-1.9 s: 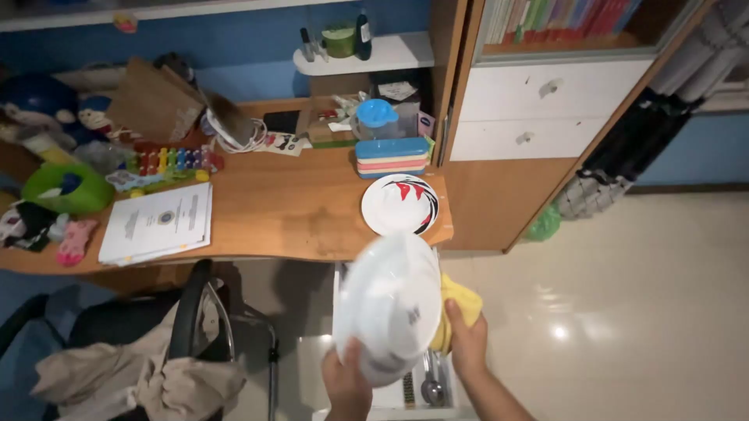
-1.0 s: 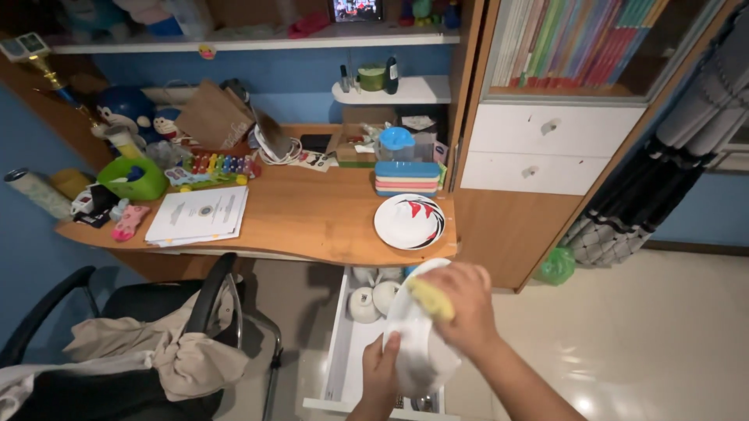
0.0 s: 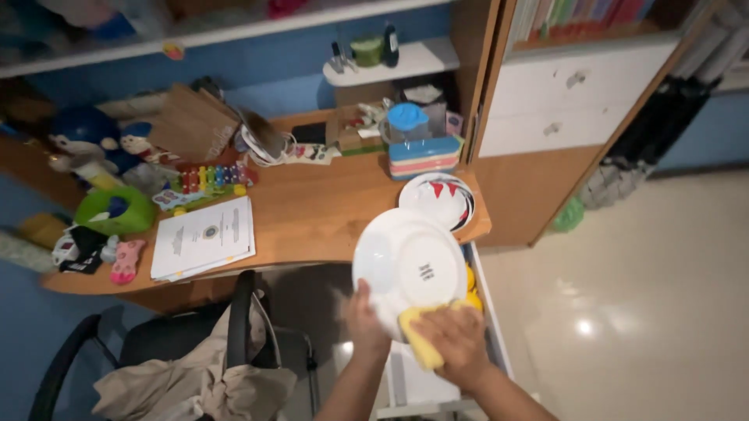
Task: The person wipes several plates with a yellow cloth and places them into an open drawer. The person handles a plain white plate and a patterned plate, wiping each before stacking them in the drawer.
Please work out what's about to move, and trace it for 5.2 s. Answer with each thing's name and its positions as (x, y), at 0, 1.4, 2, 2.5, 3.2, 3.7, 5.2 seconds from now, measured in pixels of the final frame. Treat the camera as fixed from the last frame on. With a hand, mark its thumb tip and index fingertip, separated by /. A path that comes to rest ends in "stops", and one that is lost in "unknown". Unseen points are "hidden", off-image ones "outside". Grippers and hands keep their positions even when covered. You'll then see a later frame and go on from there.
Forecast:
white plate with red and black pattern: (408, 272) (389, 272) (419, 293) (434, 279) (487, 320) (438, 290) (435, 312)
yellow cloth: (426, 331) (394, 317) (477, 263) (483, 339) (524, 265) (501, 363) (488, 370)
left hand: (360, 286)/(383, 291) (340, 271)/(364, 265) (374, 297)/(394, 307) (389, 301)/(404, 289) (452, 347)/(464, 352) (390, 326)/(399, 305) (386, 334)/(390, 318)
right hand: (420, 341)/(415, 321) (378, 326)/(382, 307) (467, 271)/(478, 257) (479, 355)/(469, 334) (513, 272)/(517, 253) (492, 367)/(489, 353) (479, 389)/(475, 366)

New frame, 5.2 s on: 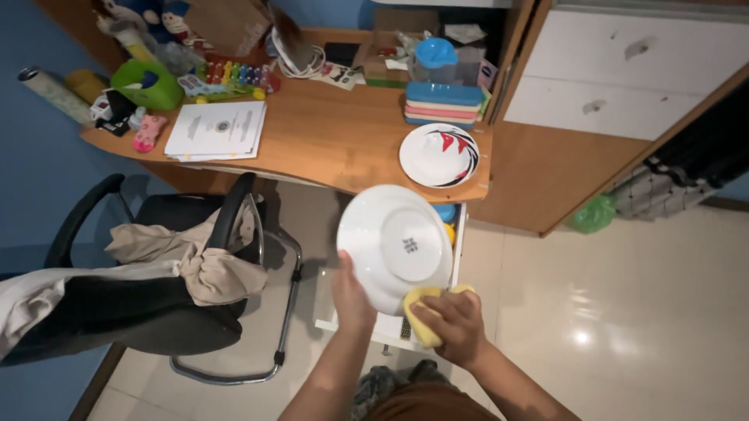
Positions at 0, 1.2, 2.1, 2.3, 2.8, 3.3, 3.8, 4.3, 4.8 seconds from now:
white plate with red and black pattern: (394, 249) (338, 216) (347, 267) (348, 254) (322, 203) (355, 216) (370, 253) (409, 248) (402, 247)
yellow cloth: (424, 313) (393, 258) (340, 208) (376, 198) (352, 257) (321, 259) (409, 218) (481, 259) (416, 297)
left hand: (338, 253)/(353, 244) (272, 205)/(307, 199) (332, 244)/(344, 255) (320, 240)/(335, 250) (263, 195)/(296, 195) (284, 234)/(340, 236) (362, 249)/(354, 265) (370, 234)/(378, 238) (348, 251)/(371, 247)
right hand: (410, 327)/(413, 306) (379, 263)/(390, 244) (340, 226)/(335, 190) (365, 204)/(374, 187) (345, 258)/(350, 247) (320, 264)/(317, 238) (395, 217)/(406, 204) (466, 259)/(482, 251) (410, 314)/(405, 288)

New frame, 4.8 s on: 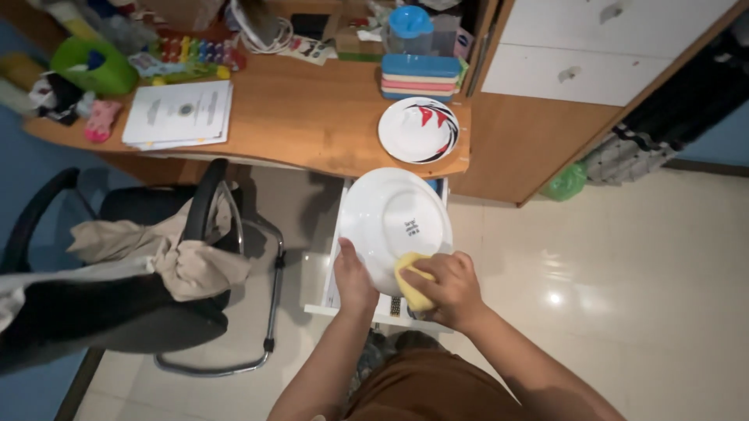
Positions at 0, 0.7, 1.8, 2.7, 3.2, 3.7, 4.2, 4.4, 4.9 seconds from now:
white plate with red and black pattern: (394, 230) (377, 238) (310, 196) (365, 243) (375, 209) (406, 205) (430, 239) stops
yellow cloth: (413, 281) (450, 234) (393, 212) (410, 223) (441, 223) (409, 259) (447, 178) (436, 198) (446, 189)
left hand: (339, 239)/(363, 233) (317, 244)/(354, 259) (242, 178)/(284, 204) (333, 232)/(326, 260) (310, 201)/(342, 197) (355, 224)/(377, 228) (389, 245)/(411, 262) (384, 250)/(417, 259) (396, 253)/(410, 265)
right hand: (408, 298)/(402, 272) (435, 242)/(447, 227) (376, 216)/(389, 202) (396, 222)/(409, 208) (422, 228)/(438, 215) (407, 265)/(400, 247) (438, 185)/(442, 168) (432, 216)/(435, 197) (436, 196)/(443, 176)

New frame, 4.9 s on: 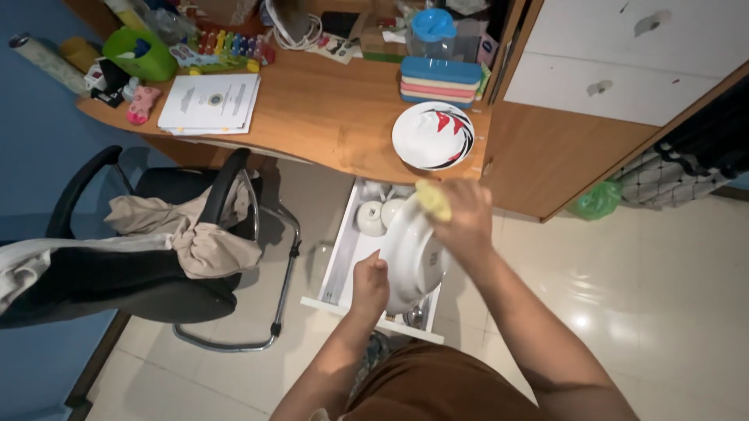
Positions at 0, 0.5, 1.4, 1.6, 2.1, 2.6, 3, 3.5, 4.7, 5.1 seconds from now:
white plate with red and black pattern: (413, 253) (389, 228) (357, 231) (357, 249) (330, 257) (353, 248) (366, 281) (409, 259) (385, 240) (374, 208)
yellow cloth: (433, 200) (381, 265) (425, 219) (390, 212) (331, 234) (417, 251) (381, 255) (440, 221) (451, 203) (447, 230)
left hand: (377, 259)/(395, 271) (335, 226)/(359, 236) (302, 211)/(319, 219) (323, 232)/(338, 246) (318, 239)/(325, 253) (322, 250)/(330, 261) (362, 269)/(352, 284) (392, 256)/(383, 276) (334, 243)/(354, 243) (295, 218)/(319, 224)
right hand: (422, 206)/(431, 187) (375, 289)/(358, 269) (413, 222)/(422, 209) (377, 221)/(389, 201) (313, 247)/(325, 220) (412, 242)/(422, 238) (367, 264)/(377, 242) (431, 229)/(437, 202) (462, 197)/(444, 192) (443, 226)/(437, 211)

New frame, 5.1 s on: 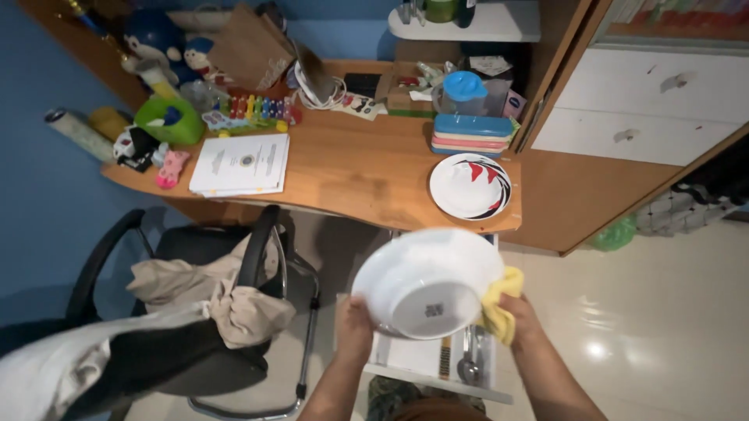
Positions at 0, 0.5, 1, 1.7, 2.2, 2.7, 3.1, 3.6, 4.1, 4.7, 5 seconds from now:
white plate with red and black pattern: (428, 284) (428, 329) (422, 316) (453, 314) (467, 326) (519, 352) (458, 322) (488, 348) (486, 333) (444, 308) (445, 317)
yellow cloth: (502, 303) (462, 369) (529, 335) (414, 346) (525, 347) (510, 284) (488, 375) (524, 300) (522, 303) (421, 358) (511, 300)
left hand: (354, 302)/(374, 305) (373, 285)/(400, 292) (381, 290)/(385, 296) (393, 295)/(422, 289) (417, 311)/(435, 300) (457, 325)/(480, 320) (393, 317)/(414, 300) (433, 336)/(446, 327) (454, 331)/(459, 298) (402, 311)/(407, 306) (404, 310)/(425, 286)
right hand: (500, 300)/(487, 283) (472, 391)/(449, 364) (536, 330)/(557, 326) (403, 378)/(399, 344) (533, 374)/(508, 352) (508, 309)/(503, 273) (501, 398)/(472, 383) (530, 322)/(503, 317) (517, 331)/(501, 297) (420, 379)/(413, 340) (497, 320)/(514, 284)

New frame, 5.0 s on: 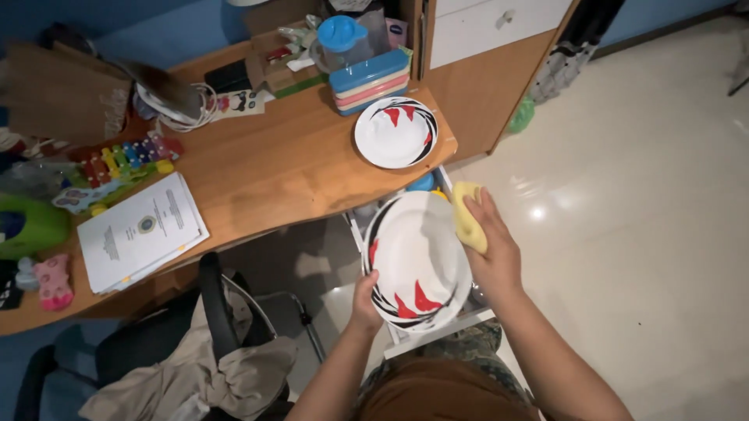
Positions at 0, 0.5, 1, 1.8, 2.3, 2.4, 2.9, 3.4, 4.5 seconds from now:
white plate with red and black pattern: (417, 262) (403, 258) (408, 266) (406, 244) (446, 244) (438, 236) (440, 235) (471, 241) (428, 273)
yellow cloth: (468, 216) (384, 305) (459, 248) (418, 293) (439, 217) (432, 224) (469, 278) (456, 190) (455, 195)
left hand: (376, 276)/(384, 244) (349, 267)/(367, 242) (353, 267)/(373, 247) (360, 257)/(370, 234) (402, 260)/(413, 235) (399, 259)/(402, 239) (430, 266)/(398, 240) (445, 271)/(427, 242) (372, 278)/(388, 264)
right hand: (463, 241)/(464, 201) (393, 331)/(369, 304) (473, 269)/(451, 233) (431, 310)/(401, 289) (448, 247)/(425, 214) (445, 256)/(420, 222) (481, 296)/(453, 275) (460, 216)/(449, 176) (472, 214)/(434, 205)

